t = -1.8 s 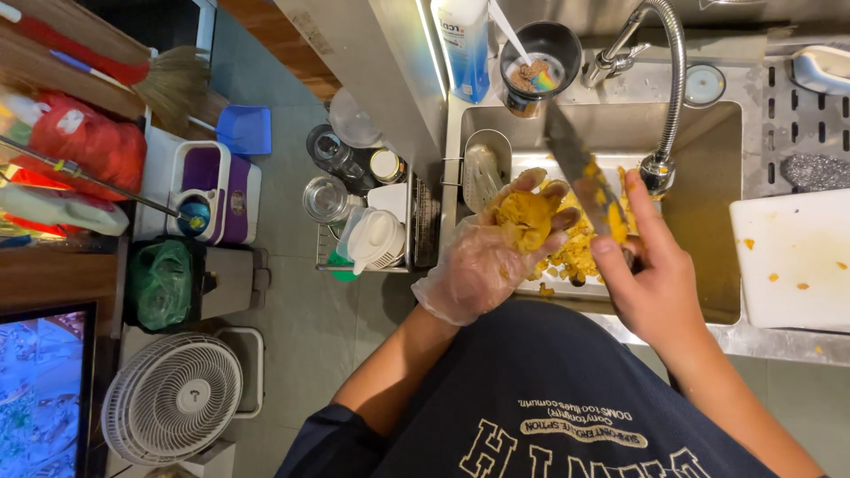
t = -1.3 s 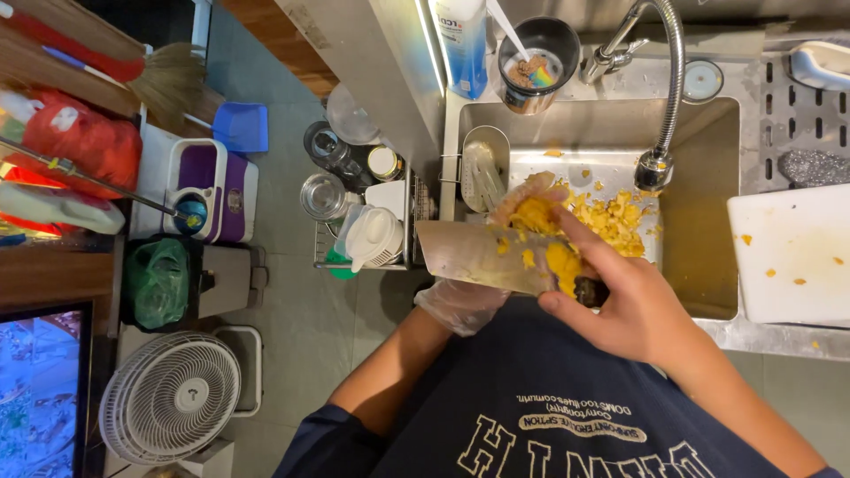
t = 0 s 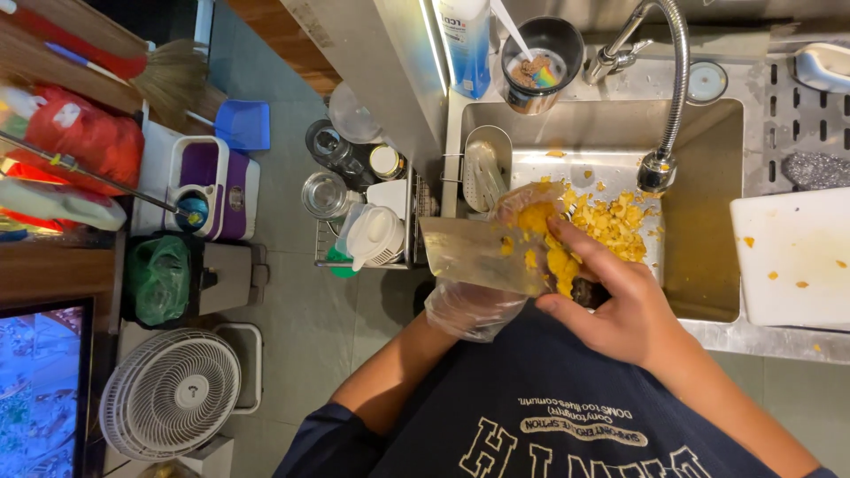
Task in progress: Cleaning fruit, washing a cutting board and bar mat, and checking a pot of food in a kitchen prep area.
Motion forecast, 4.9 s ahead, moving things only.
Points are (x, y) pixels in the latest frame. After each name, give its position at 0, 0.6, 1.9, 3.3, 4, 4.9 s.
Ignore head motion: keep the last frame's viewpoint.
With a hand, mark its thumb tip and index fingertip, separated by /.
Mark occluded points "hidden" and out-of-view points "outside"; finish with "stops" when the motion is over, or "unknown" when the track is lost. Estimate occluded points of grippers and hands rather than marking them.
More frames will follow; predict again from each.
cleaver with wooden handle: (505, 258) (564, 191) (509, 252) (513, 221) (604, 194) (513, 280)
peeled yellow fruit: (534, 218) (518, 205) (533, 218) (536, 208) (517, 212) (539, 224)
clear plastic glove: (473, 305) (477, 265) (469, 300) (480, 285) (469, 258) (457, 307)
left hand: (539, 265)/(539, 231) (526, 224)/(530, 180) (536, 261)/(534, 227) (528, 232)/(540, 207) (496, 211)/(530, 175) (538, 271)/(545, 197)
right hand: (540, 304)/(557, 224) (594, 270)/(596, 207) (550, 301)/(562, 234) (554, 292)/(562, 222) (625, 238)/(614, 201) (567, 321)/(572, 247)

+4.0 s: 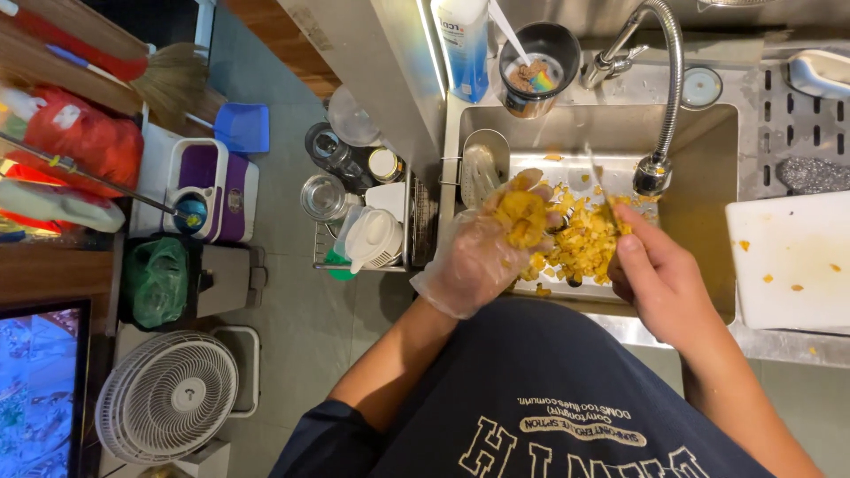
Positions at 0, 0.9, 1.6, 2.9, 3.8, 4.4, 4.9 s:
cleaver with wooden handle: (607, 199) (516, 284) (504, 275) (527, 230) (594, 202) (622, 223) (641, 273)
peeled yellow fruit: (521, 216) (542, 229) (541, 230) (536, 207) (503, 224) (549, 213) (687, 228)
clear plastic glove: (471, 262) (459, 310) (467, 318) (476, 282) (474, 264) (510, 254) (590, 292)
left hand: (499, 215)/(534, 179) (540, 275)/(549, 201) (557, 284)/(542, 202) (534, 249)/(542, 224) (486, 198)/(503, 195) (523, 183)/(565, 195) (657, 207)/(698, 203)
right hand: (628, 244)/(617, 206) (570, 326)/(575, 252) (551, 318)/(567, 249) (566, 297)/(568, 236) (613, 266)/(649, 206) (638, 288)/(677, 236) (674, 333)/(731, 254)

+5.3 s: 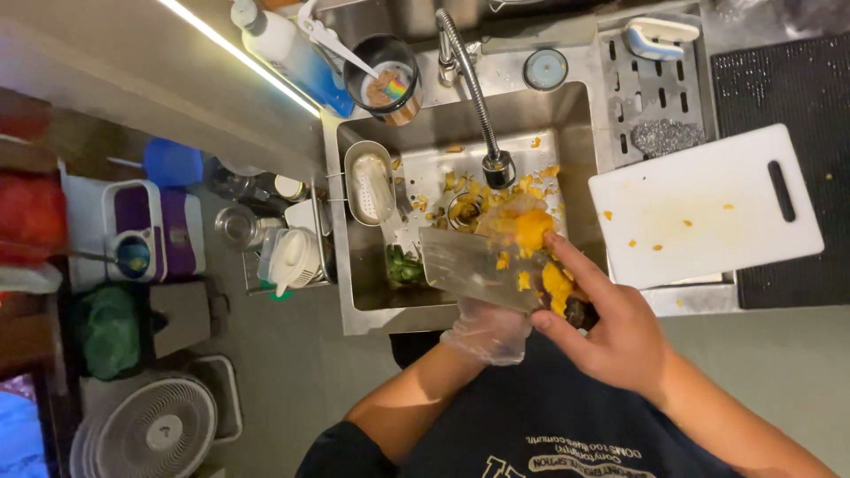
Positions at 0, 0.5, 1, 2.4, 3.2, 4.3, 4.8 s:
cleaver with wooden handle: (498, 274) (520, 250) (557, 166) (423, 244) (504, 194) (577, 248) (648, 235)
peeled yellow fruit: (531, 230) (536, 218) (520, 211) (505, 217) (469, 227) (415, 221) (433, 220)
clear plastic glove: (489, 329) (520, 326) (478, 271) (431, 299) (416, 271) (372, 264) (393, 271)
left hand: (536, 283)/(532, 248) (553, 271)/(536, 236) (509, 213)/(524, 196) (498, 280)/(500, 239) (482, 249)/(482, 195) (371, 205)/(418, 194) (400, 211)/(434, 197)
right hand: (538, 323)/(555, 239) (552, 307)/(571, 223) (574, 247)/(583, 178) (483, 301)/(503, 211) (528, 258)/(538, 197) (609, 288)/(643, 257) (682, 275)/(713, 245)

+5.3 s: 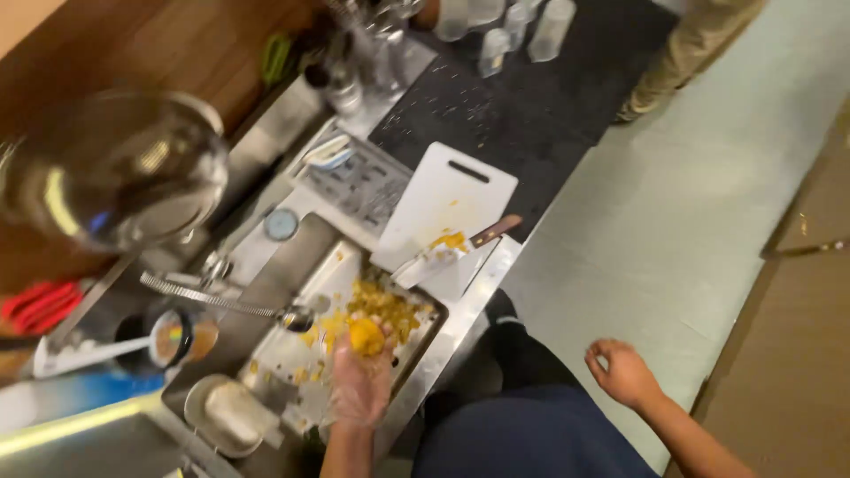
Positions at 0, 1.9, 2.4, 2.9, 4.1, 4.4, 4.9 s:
peeled yellow fruit: (365, 336) outside outside outside hidden hidden hidden
clear plastic glove: (360, 382) outside outside outside (523, 352) (466, 309) (420, 251)
left hand: (344, 330)/(363, 321) outside outside outside (482, 299)/(486, 291) (446, 281)/(455, 277) (411, 261)/(408, 255)

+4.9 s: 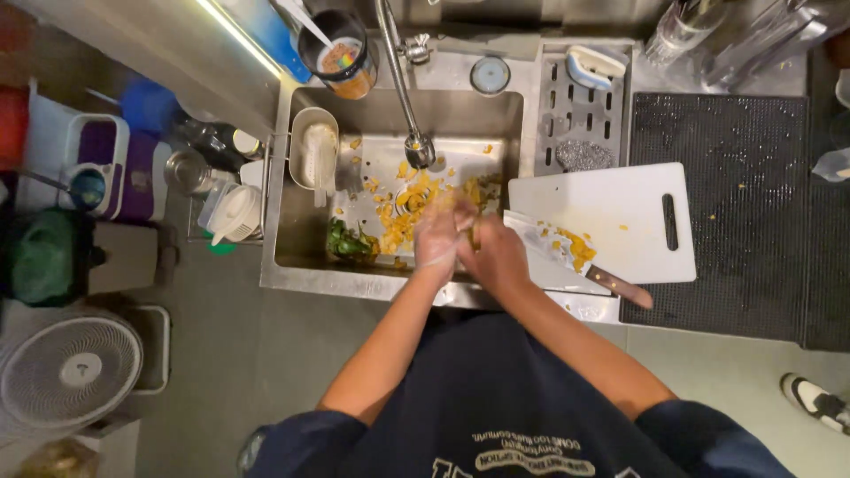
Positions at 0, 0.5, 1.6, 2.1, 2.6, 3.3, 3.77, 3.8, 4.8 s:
clear plastic glove: (441, 235) (453, 210) (439, 214) (488, 183) (444, 202) (306, 134) stops
left hand: (450, 210)/(455, 203) (462, 191)/(472, 182) (381, 228)/(397, 219) (412, 282)/(395, 229) (409, 219)/(402, 183) (401, 107)/(402, 85) (410, 33)/(413, 3) (409, 45)/(414, 21) (387, 147)/(401, 150)
right hand: (460, 243)/(477, 245) (461, 215)/(479, 206) (446, 197)/(465, 171) (487, 174)/(513, 142) (444, 203)/(454, 161) (542, 248)/(546, 229) (425, 214)/(425, 210) (420, 206)/(421, 200) (403, 180)/(413, 183)

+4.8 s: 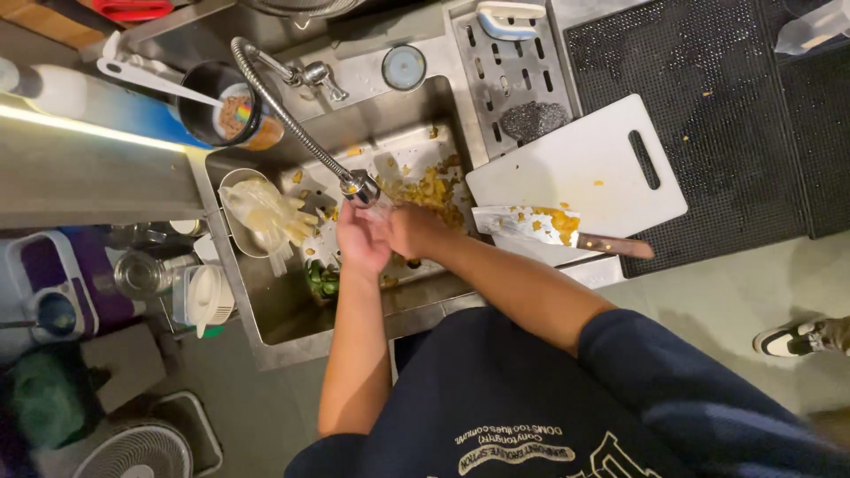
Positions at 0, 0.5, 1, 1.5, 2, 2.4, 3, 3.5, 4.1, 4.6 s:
cleaver with wooden handle: (545, 227) (545, 227) (545, 227) (544, 236) (405, 235) (400, 197) (396, 218) (398, 221) (366, 259) (413, 214)
left hand: (351, 201)/(366, 199) (372, 206)/(388, 203) (390, 199)/(404, 193) (436, 245)/(445, 239) (429, 234)/(435, 230) (420, 234)/(422, 240) (411, 256)/(412, 269) (398, 244)/(403, 237) (371, 302)/(345, 279) (395, 263)/(392, 249)
right hand: (380, 230)/(391, 227) (418, 218)/(396, 188) (526, 255)/(496, 222) (617, 278)/(608, 250) (464, 294)/(458, 254) (524, 305)/(527, 273) (530, 312)/(523, 282) (514, 307)/(506, 287) (409, 210)/(399, 215) (334, 206)/(338, 195)

